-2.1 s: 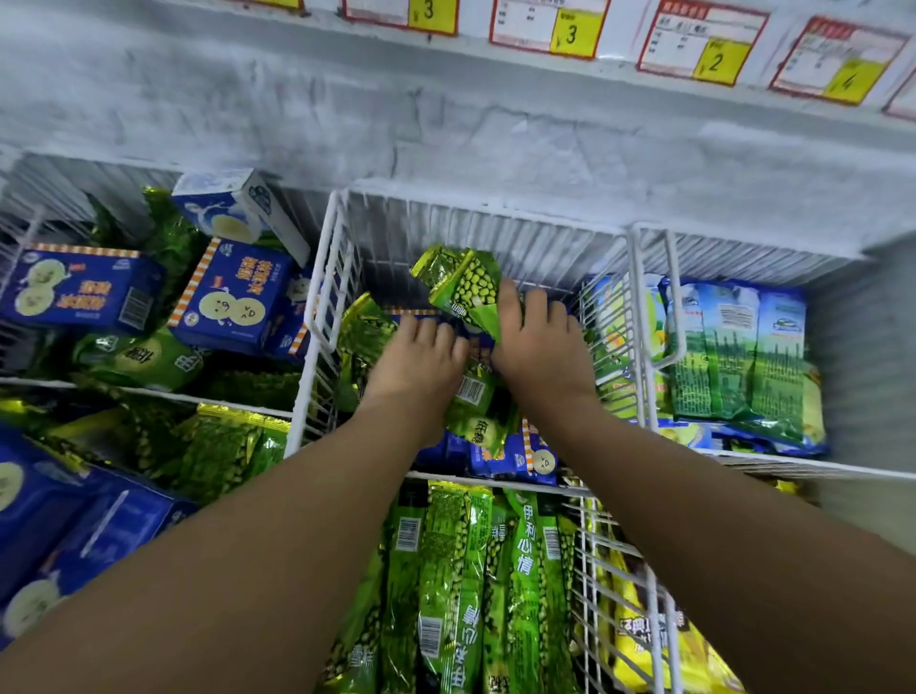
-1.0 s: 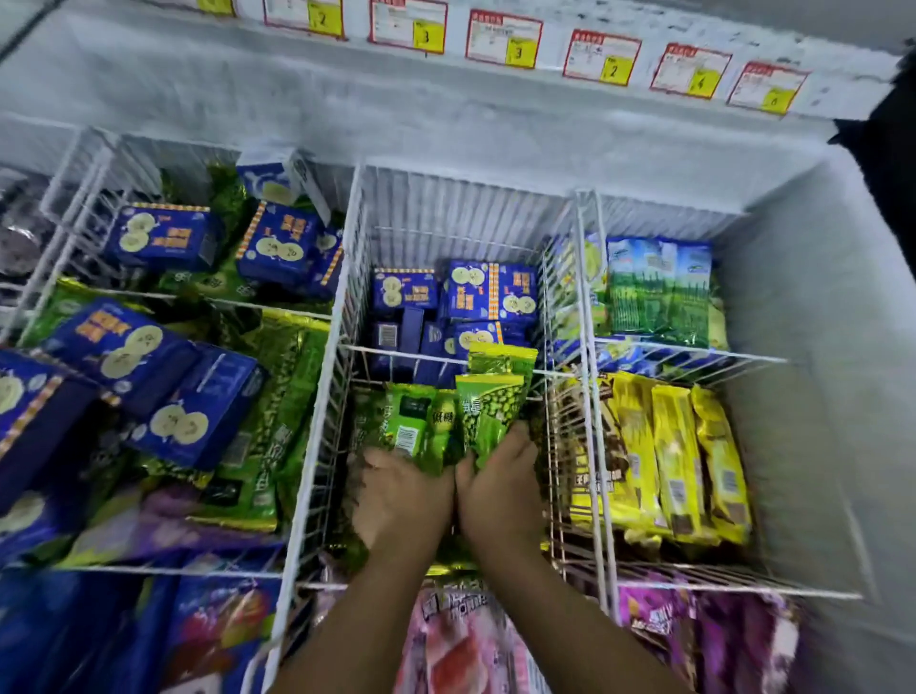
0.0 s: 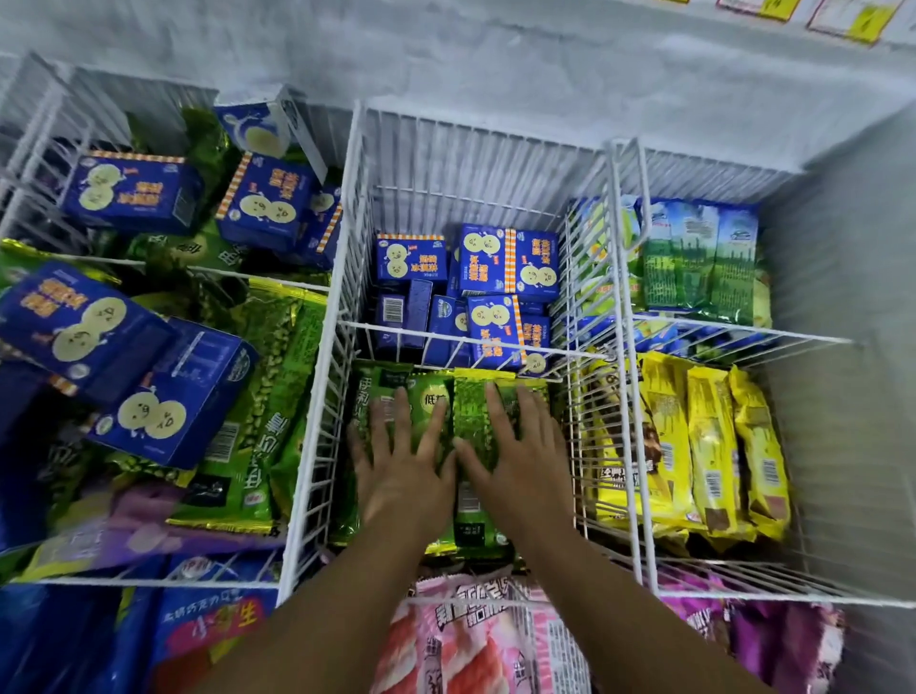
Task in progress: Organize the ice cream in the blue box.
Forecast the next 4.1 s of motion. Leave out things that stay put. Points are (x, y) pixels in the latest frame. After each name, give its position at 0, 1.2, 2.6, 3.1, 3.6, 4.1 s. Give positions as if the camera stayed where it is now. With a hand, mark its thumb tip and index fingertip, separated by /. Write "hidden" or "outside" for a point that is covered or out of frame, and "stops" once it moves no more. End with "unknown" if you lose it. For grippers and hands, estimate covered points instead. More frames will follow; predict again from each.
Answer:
bunch of green ice cream packets: (494, 446) (508, 470) stops
blue ice cream box: (495, 331) hidden (528, 329) stops
blue ice cream box: (391, 319) (391, 319) (391, 319) (390, 320) (402, 286) (473, 314)
left hand: (456, 438)/(435, 386) (545, 280)/(514, 241) (488, 309)/(465, 251) (413, 326)/(403, 269) (435, 299)/(407, 256) (496, 357)/(468, 311)
right hand: (466, 436)/(502, 384) (584, 289)/(595, 233) (577, 303)/(585, 250) (576, 302)/(583, 249) (575, 304)/(579, 257) (576, 305)/(581, 258)

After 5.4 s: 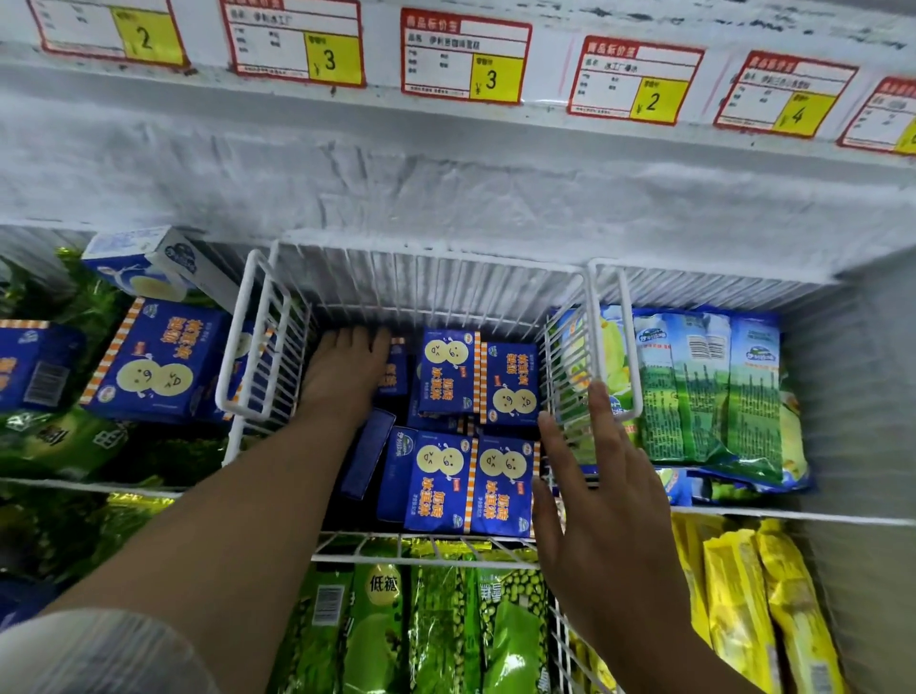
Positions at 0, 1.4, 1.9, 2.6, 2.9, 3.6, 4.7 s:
blue ice cream box: (369, 365) (503, 478) (514, 484) stops
blue ice cream box: (366, 454) (366, 454) (366, 454) (366, 454) (359, 463) (367, 466) (463, 367)
left hand: (359, 393)/(377, 326) (480, 467)/(436, 419) (493, 397)/(463, 353) (460, 364)/(442, 335) (385, 446)/(386, 383) (387, 457)/(400, 424) (481, 362)/(488, 333)

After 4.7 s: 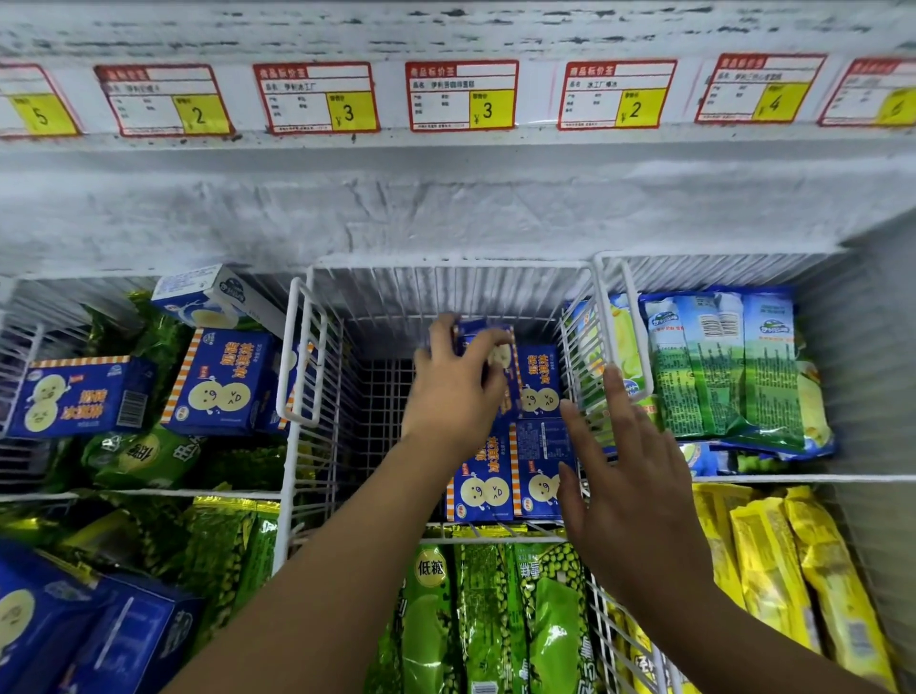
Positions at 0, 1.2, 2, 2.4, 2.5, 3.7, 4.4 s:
blue ice cream box: (484, 365) (534, 375) stops
blue ice cream box: (473, 384) (473, 384) (399, 370) (473, 375) stops
left hand: (500, 359)/(505, 331) (474, 398)/(449, 341) (441, 381)/(403, 336) (507, 367)/(467, 333) (513, 355)/(476, 328) outside/(115, 615) outside
right hand: (568, 468)/(577, 403) (568, 471)/(575, 405) (567, 471)/(573, 406) (568, 471)/(575, 405) (570, 470)/(576, 407) outside/(184, 641) outside/(11, 619)

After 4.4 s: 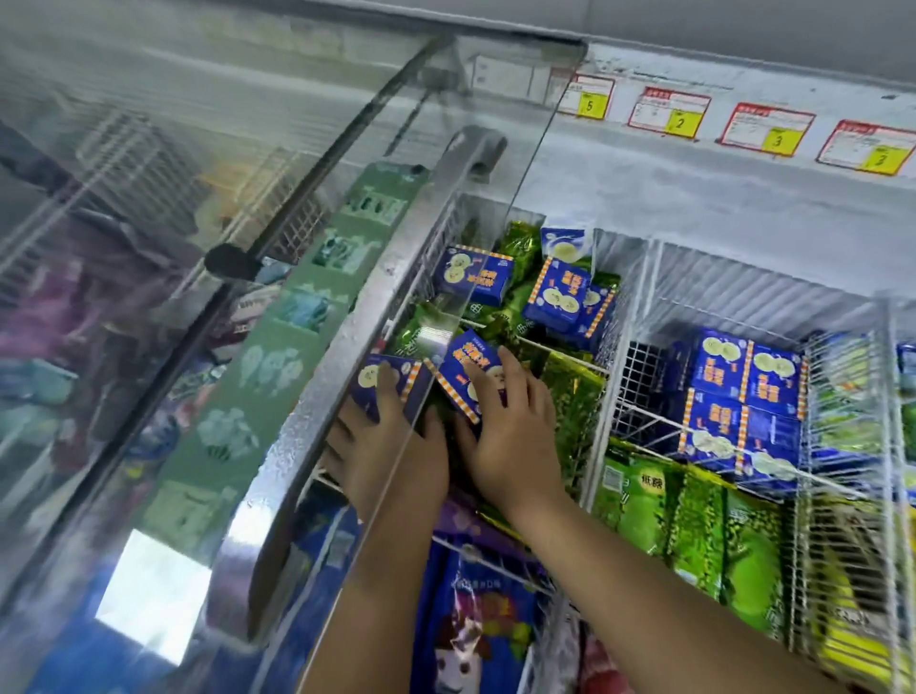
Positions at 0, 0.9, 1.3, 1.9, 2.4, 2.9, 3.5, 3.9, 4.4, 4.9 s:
blue ice cream box: (386, 392) (387, 397) (371, 432) (391, 438) (446, 389) (744, 309) (721, 403) (715, 408) (724, 361) (728, 350)
blue ice cream box: (472, 375) (480, 395) (464, 374) (488, 407) (546, 365) (804, 353) (793, 411) (799, 414) (803, 371) (790, 366)
left hand: (432, 415)/(384, 369) (426, 423)/(377, 354) (426, 435)/(368, 395) (421, 461)/(394, 408) (486, 402)/(443, 361) (774, 334)/(729, 291) (752, 395)/(716, 375) (720, 384)/(703, 370) (716, 329)/(696, 322) (728, 332)/(703, 312)
right hand: (455, 408)/(471, 368) (440, 434)/(520, 385) (423, 419)/(487, 337) (442, 437)/(485, 372) (509, 400)/(536, 326) (752, 378)/(787, 343) (756, 396)/(805, 388) (758, 395)/(787, 384) (771, 357)/(802, 347) (762, 336)/(782, 339)

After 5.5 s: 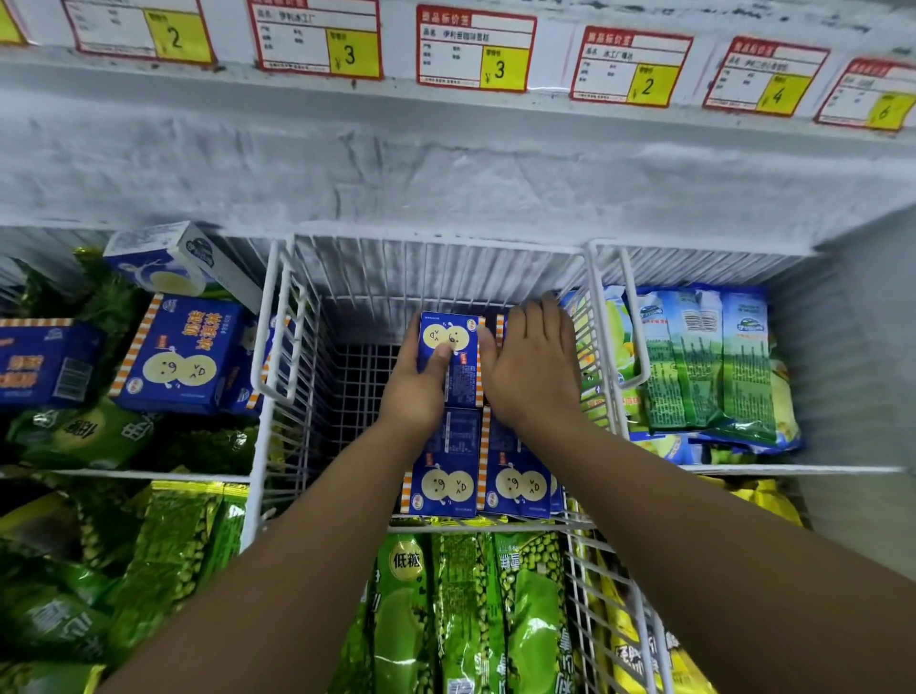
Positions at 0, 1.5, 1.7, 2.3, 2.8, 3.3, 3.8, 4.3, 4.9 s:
blue ice cream box: (40, 362) (40, 362) (40, 362) (40, 362) (40, 362) (43, 348) (26, 348) outside (431, 340)
blue ice cream box: (178, 353) (178, 353) (178, 353) (178, 353) (178, 353) (210, 327) (221, 326) (143, 327) (534, 361)
left hand: (445, 342)/(418, 314) (429, 357)/(434, 361) (432, 359)/(427, 348) (423, 349)/(422, 326) (8, 347)/outside (87, 387)/(68, 284) (78, 375)/(52, 280) (35, 358)/outside (497, 326)/(435, 294)
right hand: (483, 326)/(520, 301) (454, 383)/(495, 332) (471, 336)/(486, 286) (450, 331)/(472, 290) (89, 361)/(133, 280) (145, 366)/(248, 290) (202, 376)/(226, 292) (144, 385)/(145, 283) (484, 401)/(524, 315)

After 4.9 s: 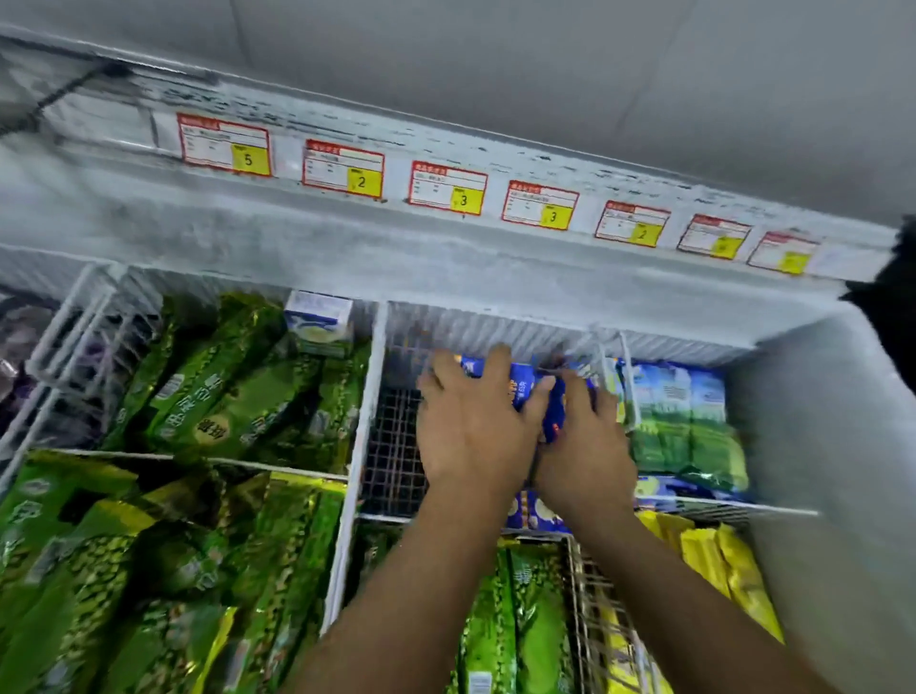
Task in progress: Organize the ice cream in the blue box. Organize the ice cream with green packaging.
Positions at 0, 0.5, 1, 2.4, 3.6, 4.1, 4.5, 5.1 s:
blue ice cream box: (494, 384) (483, 459) (495, 468) (498, 481) stops
blue ice cream box: (561, 405) (553, 448) (559, 374) (544, 396) (554, 401) stops
blue ice cream box: (333, 396) (333, 396) (333, 396) (546, 477) hidden hidden (551, 486) (551, 486)
blue and white ice cream box: (319, 322) (319, 322) (319, 322) (319, 314) (500, 387) (498, 393) (498, 401) (498, 401)
left hand: (543, 378)/(496, 353) (493, 457)/(472, 423) (488, 438)/(475, 412) (356, 326)/(371, 310) (529, 375)/(488, 336) (503, 426)/(479, 387) (473, 557)/(454, 481) (105, 643)/outside
right hand: (522, 432)/(553, 373) (514, 453)/(553, 421) (521, 356)/(551, 333) (502, 429)/(520, 384) (522, 448)/(555, 413) (532, 447)/(542, 413) (506, 565)/(513, 493) (115, 647)/(273, 536)

